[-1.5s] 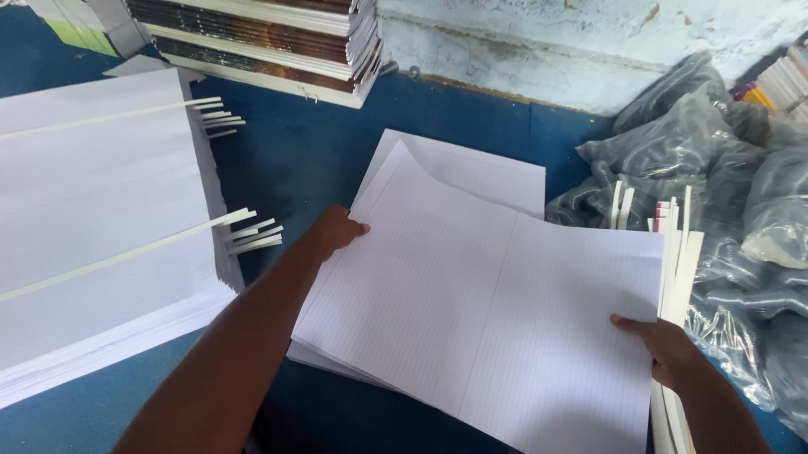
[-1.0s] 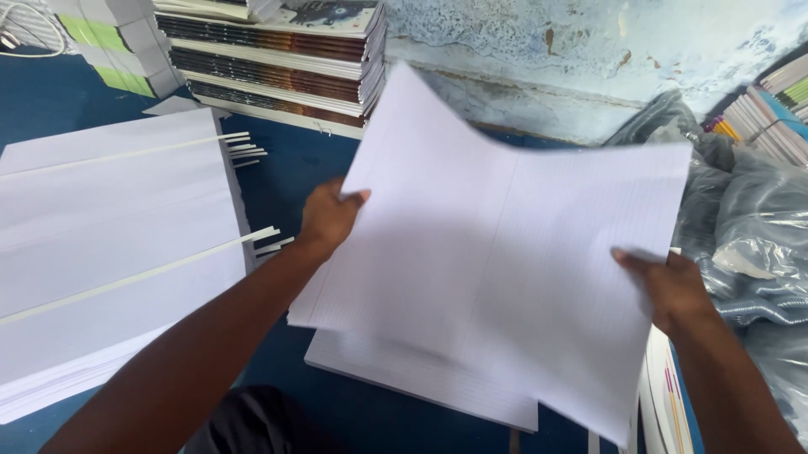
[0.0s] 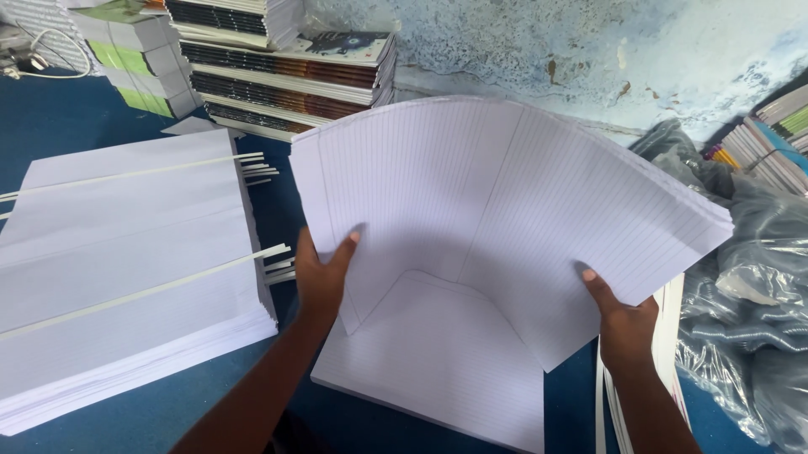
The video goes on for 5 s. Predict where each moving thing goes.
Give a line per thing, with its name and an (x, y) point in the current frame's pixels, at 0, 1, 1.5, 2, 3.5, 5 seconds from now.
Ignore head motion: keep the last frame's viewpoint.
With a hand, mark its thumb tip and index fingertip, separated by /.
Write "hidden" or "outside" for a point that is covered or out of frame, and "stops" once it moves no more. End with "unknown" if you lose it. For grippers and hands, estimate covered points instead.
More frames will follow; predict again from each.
sheaf of white ruled paper sheets: (490, 195) (490, 187) (497, 179) (489, 185) (486, 188) (486, 179)
left hand: (357, 238)/(337, 233) (364, 213)/(358, 214) (377, 233)/(358, 223) (372, 223)/(350, 218) (376, 225)/(356, 216) (362, 222)/(351, 217)
right hand: (584, 275)/(600, 267) (587, 267)/(604, 263) (568, 268)/(584, 262) (574, 266)/(603, 257) (567, 270)/(587, 268) (578, 259)/(592, 254)

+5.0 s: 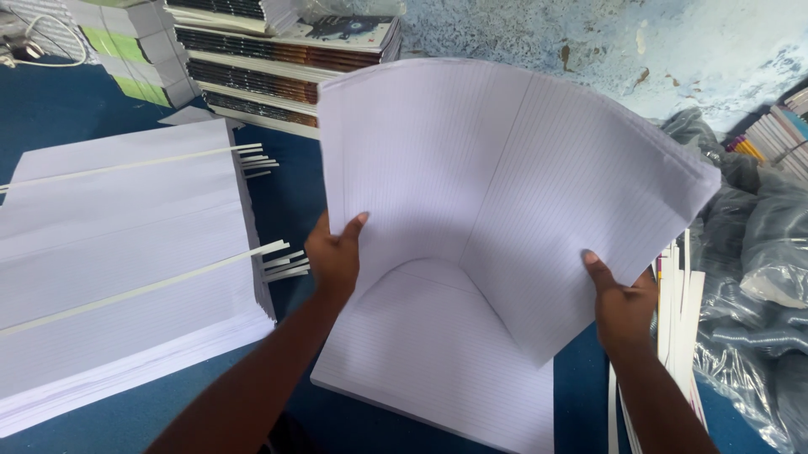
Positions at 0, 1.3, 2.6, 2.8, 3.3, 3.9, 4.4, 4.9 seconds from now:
sheaf of white ruled paper sheets: (495, 174) (467, 299) (466, 305) (467, 300) (466, 299) (468, 295) stops
left hand: (364, 218)/(353, 212) (412, 203)/(407, 189) (389, 210)/(375, 194) (404, 207)/(395, 192) (455, 302)/(450, 294) (464, 419)/(436, 422) (482, 422)/(474, 429) (465, 398)/(461, 407)
right hand: (590, 259)/(604, 254) (567, 351)/(579, 368) (569, 351)/(589, 376) (567, 350)/(585, 372) (563, 353)/(583, 368) stops

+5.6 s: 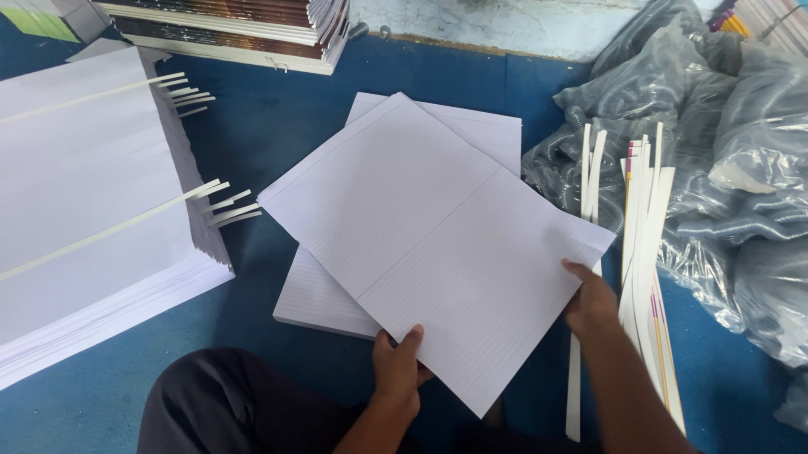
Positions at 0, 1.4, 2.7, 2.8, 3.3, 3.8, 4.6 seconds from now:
sheaf of white ruled paper sheets: (429, 232) (430, 234) (438, 224) (440, 216) (448, 194) (432, 220) (431, 223)
left hand: (419, 329)/(407, 327) (414, 327)/(406, 330) (389, 300)/(382, 294) (379, 291)/(375, 281) (351, 226)/(351, 214) (344, 248)/(342, 237) (347, 260)/(329, 261)
right hand: (563, 264)/(576, 273) (540, 227)/(564, 222) (561, 231)/(573, 211) (561, 230)/(571, 215) (559, 255)/(572, 240) (526, 290)/(541, 286) (527, 297)/(552, 315)

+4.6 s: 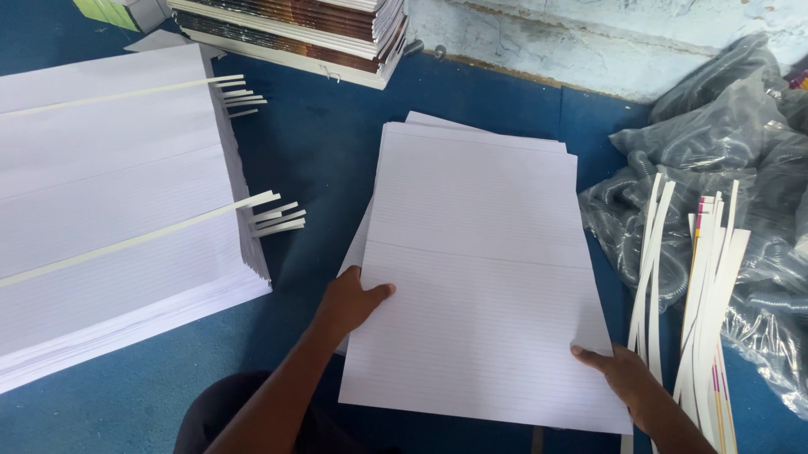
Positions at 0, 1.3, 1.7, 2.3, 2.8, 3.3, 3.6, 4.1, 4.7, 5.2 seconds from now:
left hand: (391, 289)/(370, 286) (385, 188)/(376, 186) (381, 177)/(378, 183) (381, 171)/(378, 176) (379, 170)/(373, 166) (376, 168)/(371, 169) (375, 171)/(371, 170) (380, 169)/(370, 169) (377, 162)/(369, 160) (370, 164)/(365, 166)
right hand: (574, 346)/(597, 367) (566, 226)/(580, 241) (551, 226)/(566, 235) (551, 226)/(565, 230) (551, 227)/(567, 232) (550, 226)/(567, 226) (549, 226)/(565, 229) (546, 226)/(569, 222) (545, 226)/(563, 227) (546, 223)/(559, 216)

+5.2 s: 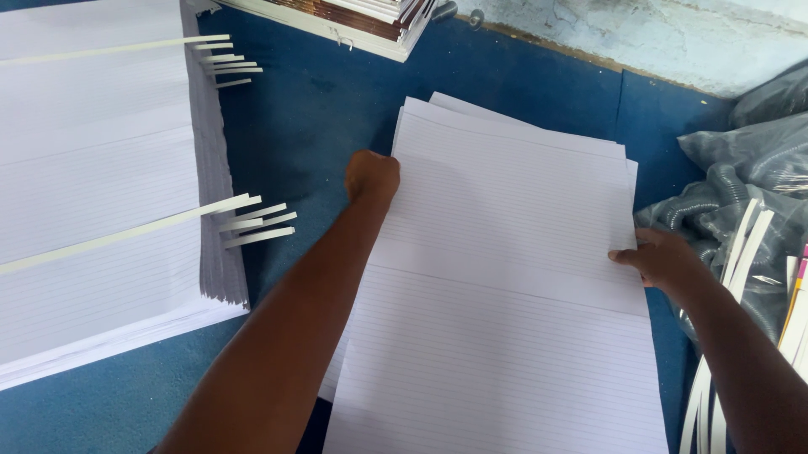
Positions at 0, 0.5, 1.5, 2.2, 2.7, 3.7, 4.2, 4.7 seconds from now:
right hand: (610, 254)/(625, 244) (609, 254)/(628, 235) (615, 240)/(633, 229) (619, 186)/(616, 184) (611, 186)/(618, 176) (616, 179)/(622, 192) (617, 178)/(629, 192) (610, 182)/(631, 191)

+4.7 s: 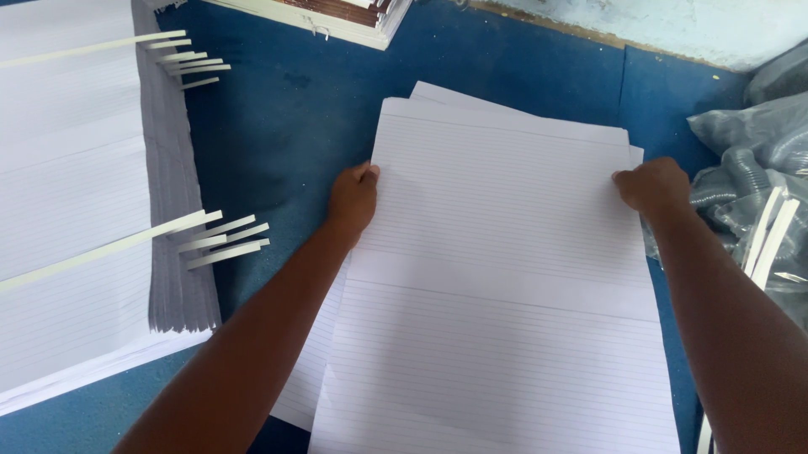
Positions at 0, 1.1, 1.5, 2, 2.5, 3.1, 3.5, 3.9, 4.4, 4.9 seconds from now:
sheaf of white ruled paper sheets: (500, 299) (512, 306) (520, 310) (519, 317) (521, 314) (527, 319) (529, 330) (531, 332) (533, 335) (523, 312)
left hand: (375, 166)/(373, 162) (380, 305)/(350, 259) (371, 342)/(337, 312) (352, 341)/(341, 319) (361, 353)/(338, 324) (372, 426)/(348, 435) (369, 451)/(357, 397) (370, 403)/(363, 384) (392, 366)/(373, 358) (405, 327)/(372, 309)
right hand: (616, 174)/(640, 182) (686, 329)/(688, 355) (697, 384)/(688, 400) (681, 403)/(675, 418) (679, 407)/(681, 418) (674, 443)/(688, 432) (692, 452)/(694, 432) (689, 440)/(698, 421) (710, 388)/(713, 427) (697, 346)/(684, 356)

